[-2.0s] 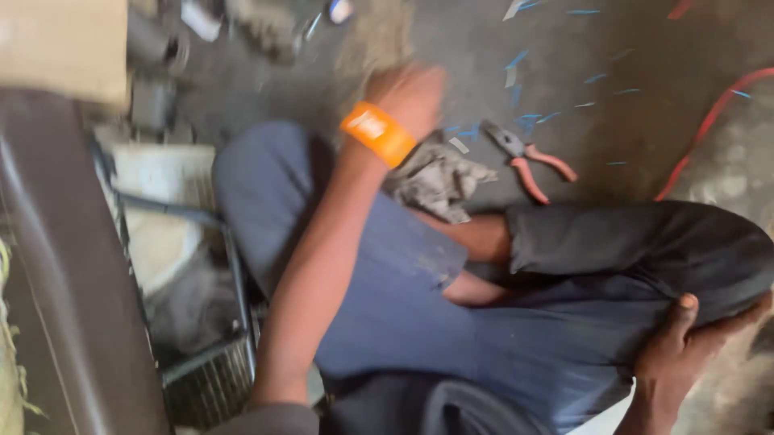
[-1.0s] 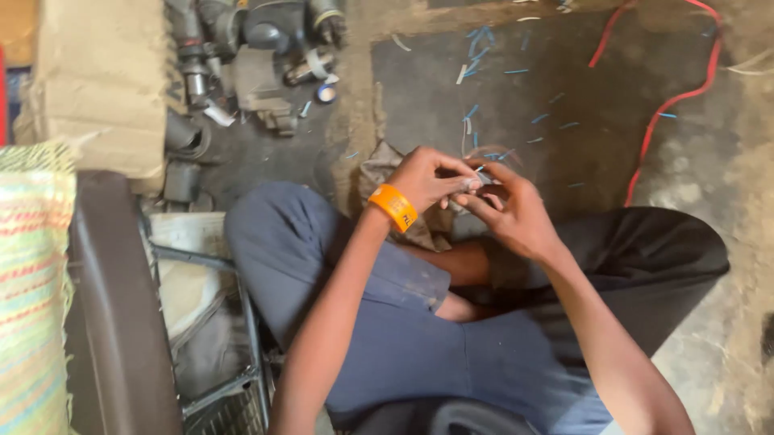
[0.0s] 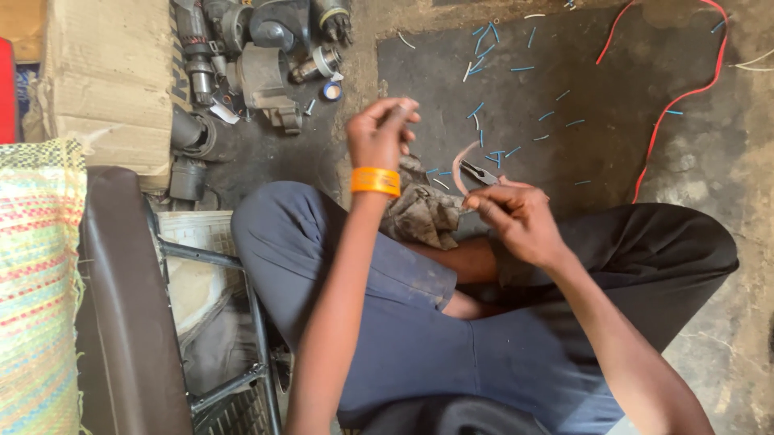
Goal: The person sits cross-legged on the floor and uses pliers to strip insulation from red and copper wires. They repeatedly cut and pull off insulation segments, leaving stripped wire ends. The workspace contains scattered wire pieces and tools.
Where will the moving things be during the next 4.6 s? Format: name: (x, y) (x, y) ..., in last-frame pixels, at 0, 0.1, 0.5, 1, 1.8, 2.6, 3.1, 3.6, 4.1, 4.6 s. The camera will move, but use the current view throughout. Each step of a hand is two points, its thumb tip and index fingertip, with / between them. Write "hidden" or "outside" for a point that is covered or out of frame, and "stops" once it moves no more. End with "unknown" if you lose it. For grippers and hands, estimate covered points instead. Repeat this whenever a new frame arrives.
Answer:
bare copper wire: (460, 169) (472, 154) (489, 144) (427, 147) (421, 170) (497, 165) (495, 163) (495, 184) (494, 177) (510, 158)
left hand: (415, 108)/(416, 106) (427, 125)/(417, 113) (488, 163)/(484, 170) (387, 98)/(396, 102) (373, 98)/(381, 96) (490, 173)/(496, 176) (488, 173)/(493, 174) (491, 184)/(497, 191) (488, 183)/(493, 195) (464, 169)/(462, 181)
right hand: (477, 199)/(469, 201) (482, 186)/(474, 192) (488, 177)/(479, 184) (474, 191)/(463, 196) (483, 202)/(470, 200) (501, 182)/(501, 175) (505, 181)/(502, 174) (502, 188)/(507, 174) (517, 173)/(514, 164) (561, 154)/(561, 149)

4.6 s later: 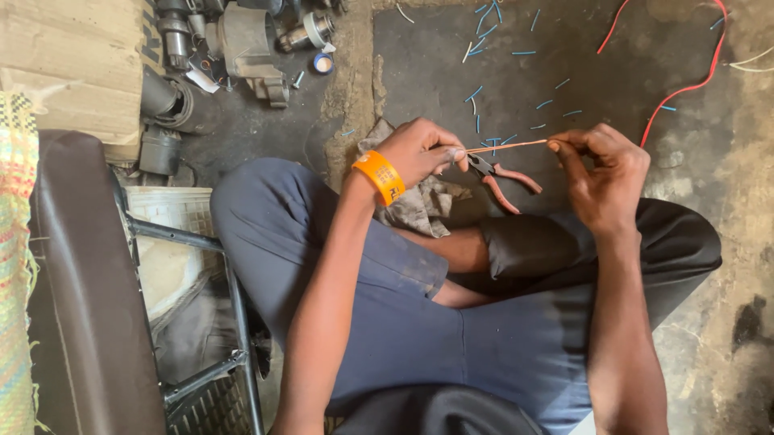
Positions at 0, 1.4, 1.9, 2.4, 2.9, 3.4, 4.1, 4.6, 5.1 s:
bare copper wire: (508, 145) (487, 165) (487, 163) hidden hidden hidden (504, 151) (494, 158) (499, 149)
left hand: (460, 155)/(457, 167) (482, 136)/(493, 134) (482, 139)/(493, 140) (483, 140)/(494, 147) (487, 139)/(496, 137) (494, 148)/(500, 148) (491, 138)/(494, 126) (491, 137)/(500, 125) (493, 140)/(501, 133)
right hand: (559, 143)/(561, 138) (501, 158)/(499, 161) (491, 169)/(488, 170) (496, 172)/(488, 172) (507, 167)/(494, 154) (511, 165)/(497, 180) (507, 158)/(493, 172) (500, 157)/(491, 169) (508, 160)/(485, 171)

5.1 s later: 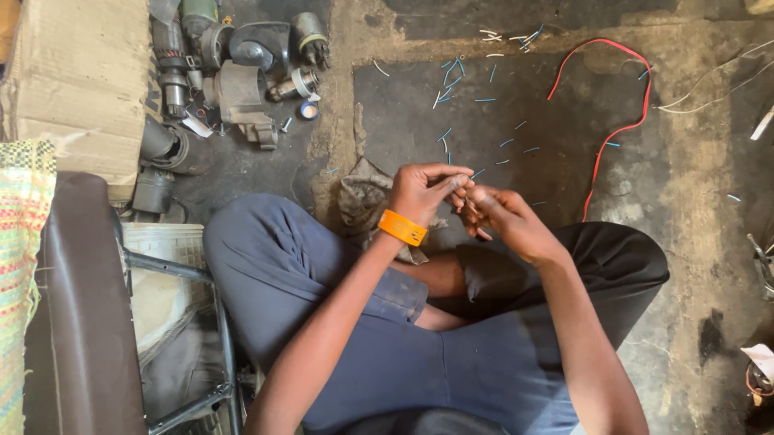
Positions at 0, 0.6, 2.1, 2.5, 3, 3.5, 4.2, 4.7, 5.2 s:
long red wire: (646, 103) (646, 103) (646, 103) (646, 103) (646, 103) (646, 103) (566, 91) (526, 134) (532, 139)
left hand: (462, 178)/(470, 172) (442, 161)/(449, 154) (516, 286)/(535, 220) (505, 283)/(527, 211) (506, 270)/(531, 252) (501, 278)/(511, 274) (490, 192)/(482, 166) (445, 143)/(450, 137) (461, 159)/(463, 156)

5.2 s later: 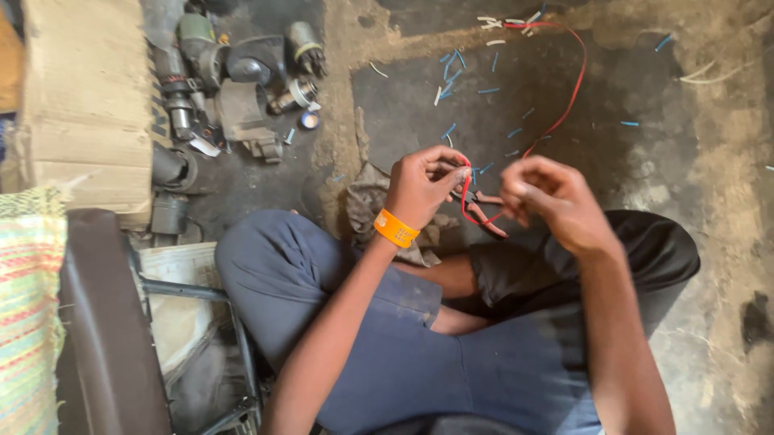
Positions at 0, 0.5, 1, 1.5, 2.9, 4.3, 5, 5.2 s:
long red wire: (538, 139) (530, 148) (532, 146) (533, 139) (515, 135) (440, 163) (349, 143) (349, 151)
long red wire: hidden hidden hidden hidden hidden (598, 176) (678, 209) (676, 220)
left hand: (463, 170)/(465, 166) (469, 176)/(466, 182) (449, 161)/(458, 169) (422, 147)/(430, 150) (457, 162)/(457, 133) (155, 134)/(169, 159) (15, 113)/(39, 96) (18, 108)/(45, 98)
right hand: (515, 191)/(510, 195) (478, 185)/(475, 177) (483, 174)/(491, 173) (480, 177)/(510, 178) (483, 181)/(475, 201) (751, 165)/(751, 182) (768, 237)/(759, 244) (763, 239)/(759, 247)

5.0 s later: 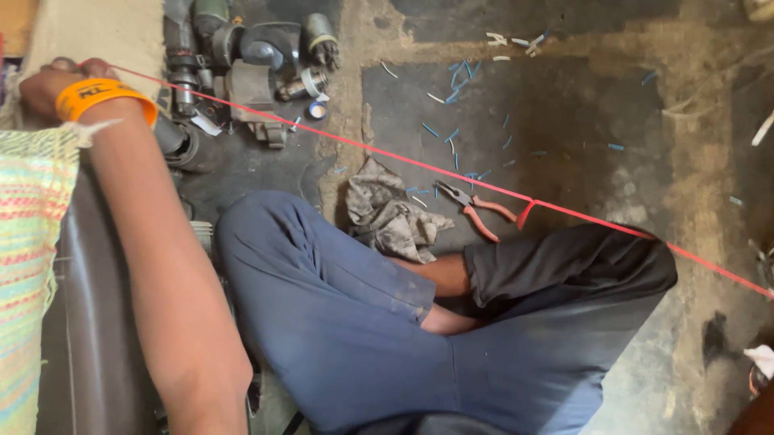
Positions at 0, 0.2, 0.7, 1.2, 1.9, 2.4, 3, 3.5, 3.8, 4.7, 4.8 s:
dirty grey rag: (391, 214) (391, 214) (391, 214) (391, 214) (391, 214) (391, 214) (391, 214) (391, 214) (390, 198) (449, 185) (455, 187)
long red wire: (363, 146) (363, 154) (379, 136) (339, 117) (344, 124) (324, 163) (288, 102) (329, 82) stops
long red wire: (659, 243) (657, 253) (573, 169) (546, 106) (532, 143) (522, 131) (384, 187) (347, 167) stops
left hand: (22, 72)/(49, 59) (27, 67)/(58, 61) (267, 96)/(236, 98) (481, 182)/(483, 148) (474, 168)/(471, 158) (389, 81)/(394, 95) (225, 42)/(234, 52) (383, 132)/(366, 102) (419, 228)/(422, 224) (466, 226)/(476, 215) (474, 227)/(481, 216)
right hand: (737, 276)/(729, 282) (732, 277)/(728, 285) (677, 246)/(692, 246) (490, 182)/(493, 175) (494, 171)/(493, 172) (584, 118)/(575, 136) (439, 147)/(423, 161) (560, 252)/(582, 235) (477, 248)/(477, 233) (532, 191)/(471, 179) (514, 181)/(455, 164)

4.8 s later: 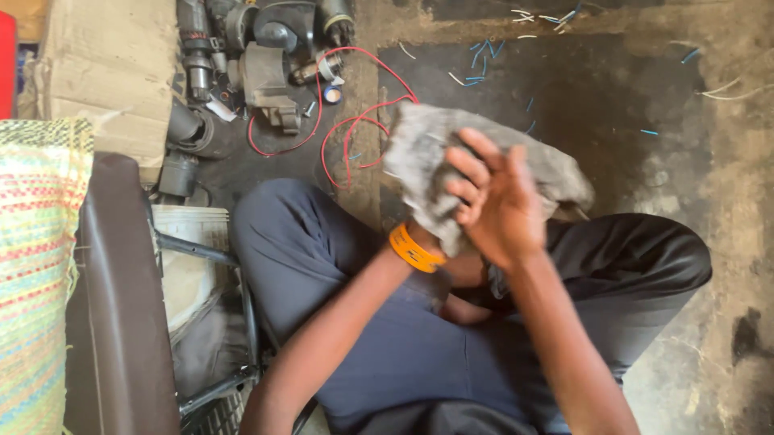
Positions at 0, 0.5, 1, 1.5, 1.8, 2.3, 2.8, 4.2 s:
pliers with orange-red handles: (488, 191) (488, 191) (488, 191) (488, 191) (488, 191) (488, 191) (490, 185) (539, 157)
dirty grey rag: (466, 163) (451, 163) (463, 191) (419, 186) (428, 176) (409, 200) (401, 186) (401, 186)
long red wire: (356, 139) (356, 139) (356, 139) (356, 139) (356, 139) (356, 139) (356, 129) (396, 158)
left hand: (486, 206)/(493, 195) (474, 183)/(473, 174) (484, 188)/(480, 180) (443, 175)/(447, 166) (440, 172)/(438, 157) (382, 188)/(382, 185) (415, 134)/(404, 132) (466, 122)/(468, 111)
right hand: (529, 155)/(466, 138) (515, 202)/(522, 165) (508, 183)/(475, 169) (444, 196)/(446, 183) (450, 198)/(443, 183) (506, 200)/(514, 176) (490, 210)/(509, 189) (522, 169)/(505, 156)

